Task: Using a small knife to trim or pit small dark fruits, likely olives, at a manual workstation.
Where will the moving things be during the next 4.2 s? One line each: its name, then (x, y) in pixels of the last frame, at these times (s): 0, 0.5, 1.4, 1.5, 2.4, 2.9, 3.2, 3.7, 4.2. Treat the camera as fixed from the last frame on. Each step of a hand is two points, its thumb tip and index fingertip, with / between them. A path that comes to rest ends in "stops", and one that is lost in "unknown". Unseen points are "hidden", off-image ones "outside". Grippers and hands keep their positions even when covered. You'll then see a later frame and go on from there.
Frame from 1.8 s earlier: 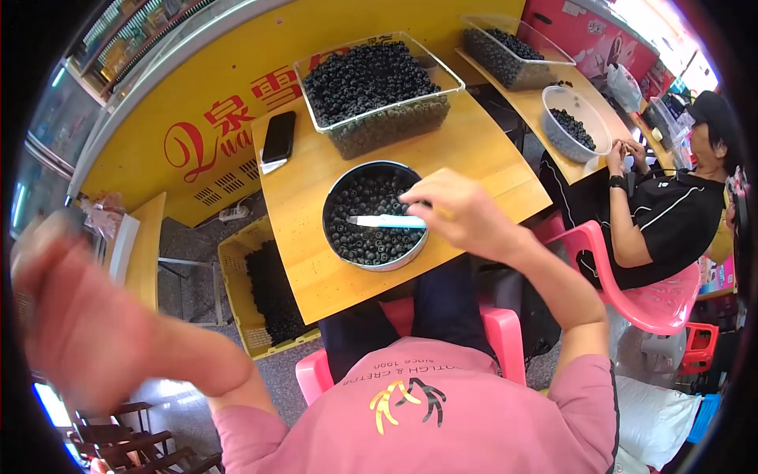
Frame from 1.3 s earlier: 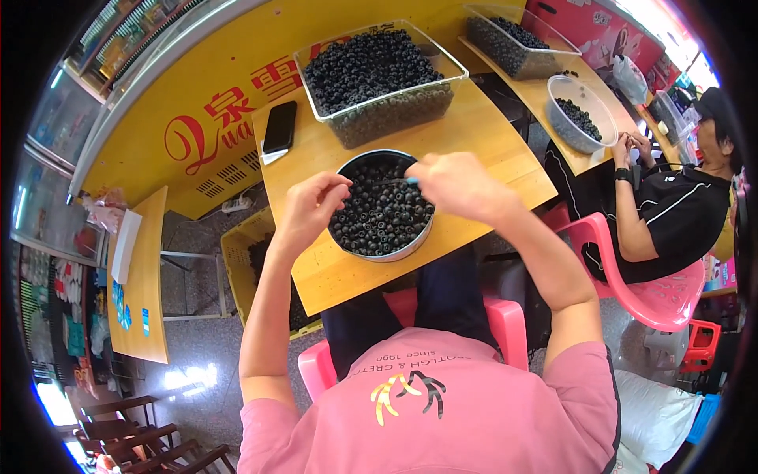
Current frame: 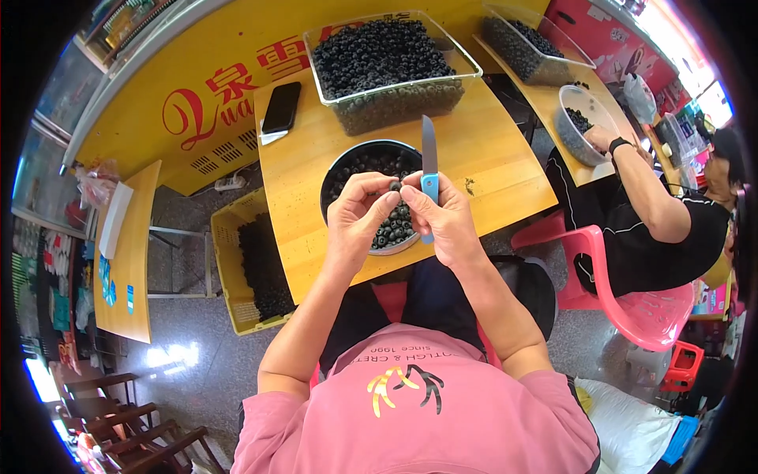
small knife with blue handle: (430, 173) (423, 175) (390, 201) (391, 201) (412, 184) (403, 189) (392, 210) (392, 212) (400, 187)
small dark olive: (396, 186) (392, 196) (383, 194) (383, 194) (384, 203) (384, 205) (380, 202) (379, 205) (376, 210)
left hand: (396, 199)/(392, 179) (397, 207)/(393, 192) (382, 202)/(382, 190) (381, 202)/(381, 191) (383, 213)/(385, 193) (379, 210)/(379, 198) (376, 210)/(374, 196) (373, 212)/(372, 198) (376, 217)/(373, 205)
right hand: (409, 187)/(409, 185) (402, 190)/(405, 194) (409, 204)/(399, 183) (409, 204)/(399, 183) (392, 204)/(393, 205) (399, 202)/(402, 199) (403, 213)/(405, 201) (406, 210)/(404, 198) (386, 207)/(394, 210)

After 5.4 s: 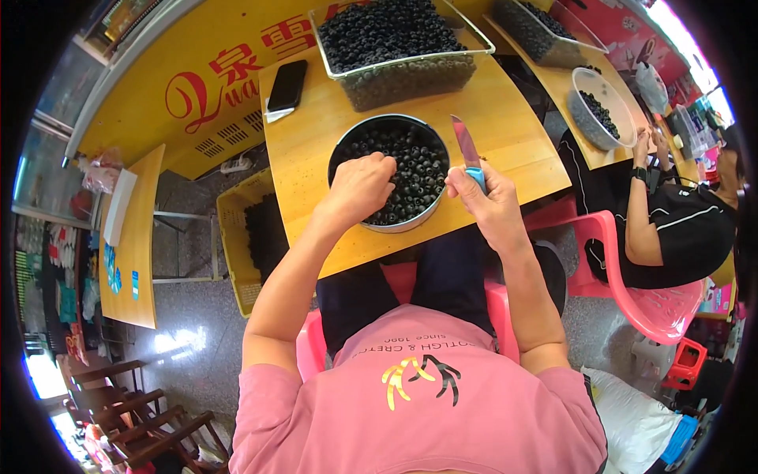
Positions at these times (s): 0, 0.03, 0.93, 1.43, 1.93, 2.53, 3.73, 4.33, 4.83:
small knife with blue handle: (471, 164) (472, 164) (435, 153) (431, 153) (426, 151) (425, 150) (402, 174) (424, 153) (403, 177)
left hand: (388, 184)/(386, 172) (388, 183)/(386, 171) (404, 182)/(396, 170) (404, 182)/(399, 173) (399, 187)/(396, 173) (399, 187)/(397, 175) (390, 176)/(391, 169) (395, 185)/(398, 169) (388, 181)/(390, 170)
right hand: (455, 172)/(450, 177) (455, 172)/(449, 176) (415, 169)/(412, 168) (413, 165)/(407, 164) (410, 166)/(404, 164) (409, 164)/(400, 164) (421, 179)/(415, 156) (409, 171)/(407, 175) (413, 182)/(418, 172)

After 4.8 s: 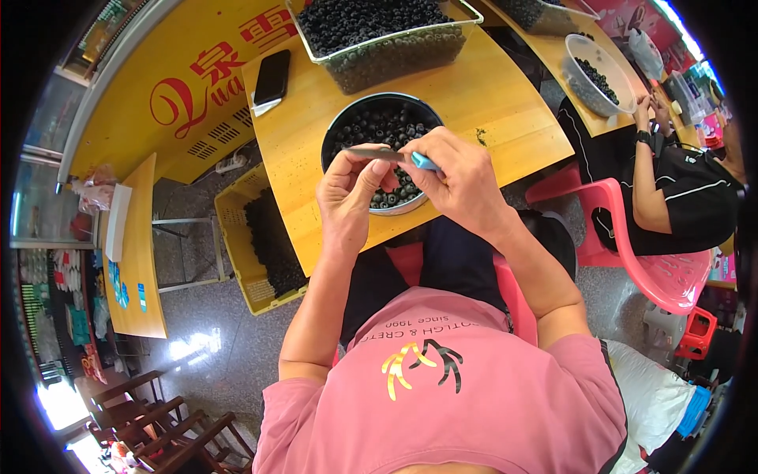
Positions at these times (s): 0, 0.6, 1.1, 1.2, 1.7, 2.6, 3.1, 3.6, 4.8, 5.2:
small knife with blue handle: (399, 156) (421, 126) (426, 131) (433, 130) (437, 125) (420, 122) (391, 149) (391, 146) (425, 118) (437, 122)
small dark olive: (385, 153) (306, 165) hidden hidden hidden hidden hidden hidden hidden hidden
small dark olive: hidden hidden hidden hidden (408, 146) (391, 145) (381, 142) (383, 142) (265, 160) hidden
left hand: (384, 162)/(385, 150) (305, 175)/(302, 165) (375, 171)/(374, 161) (405, 171)/(405, 161) (411, 154)/(403, 141) (390, 153)/(388, 145) (377, 150)/(377, 140) (380, 151)/(378, 143) (269, 169)/(263, 161) (344, 174)/(344, 162)
right hand: (410, 161)/(414, 150) (428, 136)/(432, 127) (434, 139)/(439, 132) (440, 140)/(446, 132) (422, 141)/(420, 141) (406, 137)/(397, 138) (406, 156)/(403, 140) (409, 152)/(404, 136) (408, 134)/(403, 141) (423, 136)/(420, 141)

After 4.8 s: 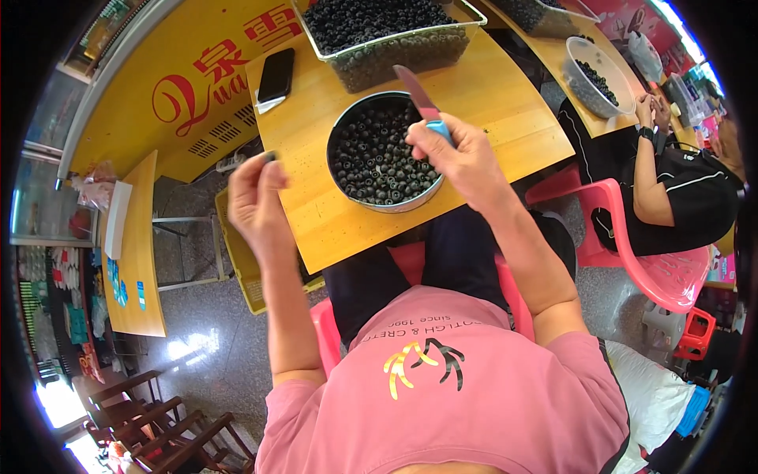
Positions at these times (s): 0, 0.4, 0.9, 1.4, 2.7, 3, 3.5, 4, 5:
small knife with blue handle: (431, 116) (442, 121) (458, 127) (460, 123) (436, 122) (431, 124) (416, 127) (402, 140) (448, 113)
small dark olive: hidden hidden hidden hidden (405, 136) (402, 139) (388, 137) (390, 140) (288, 158)
left hand: (274, 165)/(268, 158) (349, 171)/(349, 160) (407, 164)/(402, 158) (414, 161)/(414, 148) (406, 147)/(406, 135) (400, 147)/(401, 136) (384, 143)/(388, 136) (384, 146)/(387, 142) (293, 167)/(285, 158)
right hand: (414, 132)/(409, 139) (428, 135)/(425, 140) (446, 140)/(441, 145) (447, 135)/(441, 139) (418, 130)/(414, 144) (414, 130)/(411, 146) (406, 143)/(407, 144) (411, 147)/(412, 135) (429, 120)/(423, 132)

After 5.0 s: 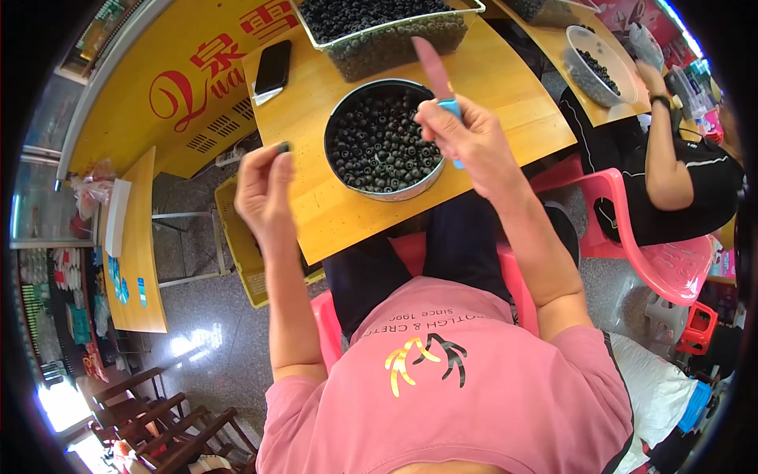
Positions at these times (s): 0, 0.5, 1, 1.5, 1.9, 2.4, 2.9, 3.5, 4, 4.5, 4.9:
small knife with blue handle: (445, 98) (459, 112) (469, 114) (445, 111) (435, 113) (413, 119) (407, 137) (428, 115) (427, 107) (457, 109) (459, 113)
small dark olive: hidden hidden hidden (418, 133) (405, 137) (395, 136) (397, 134) (397, 137) (336, 137) hidden hidden
left hand: (289, 157)/(281, 148) (397, 155)/(400, 144) (424, 153)/(422, 145) (418, 139)/(412, 128) (403, 146)/(404, 132) (392, 142)/(391, 134) (394, 142)/(393, 132) (397, 147)/(395, 128) (333, 147)/(330, 135) (392, 153)/(390, 145) (409, 147)/(399, 138)
right hand: (426, 106)/(420, 118) (440, 119)/(436, 128) (453, 120)/(448, 129) (426, 124)/(421, 131) (418, 127)/(415, 133) (415, 134)/(418, 132) (422, 139)/(423, 130) (409, 137)/(410, 138) (413, 122)/(413, 133) (441, 121)/(440, 126) (446, 125)/(444, 131)

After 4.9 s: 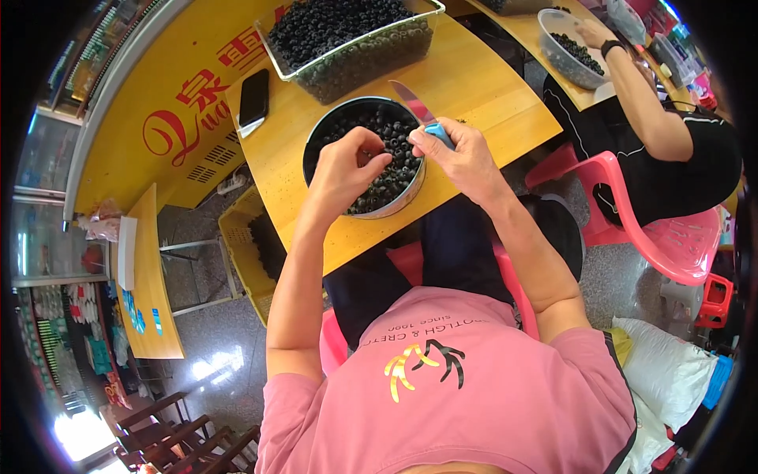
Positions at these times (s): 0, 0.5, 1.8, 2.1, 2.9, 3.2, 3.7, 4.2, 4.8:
small knife with blue handle: (430, 122) (400, 124) (377, 156) (383, 141) (381, 142) (362, 164) (365, 157) (390, 138) (382, 138)
small dark olive: hidden (377, 150) (367, 153) (368, 178) (354, 168) (350, 161) (353, 166) (354, 166) (361, 170)
left hand: (387, 162)/(378, 154) (376, 159)/(373, 144) (366, 163)/(365, 154) (364, 177)/(364, 166) (353, 176)/(352, 164) (346, 170)/(345, 162) (354, 179)/(353, 167) (354, 177)/(351, 157) (360, 179)/(358, 164)
right hand: (417, 136)/(418, 142) (384, 143)/(380, 146) (393, 158)/(390, 146) (395, 149)/(394, 139) (365, 159)/(365, 167) (376, 170)/(377, 158) (385, 157)/(386, 147) (369, 167)/(372, 167) (370, 163)/(379, 164)

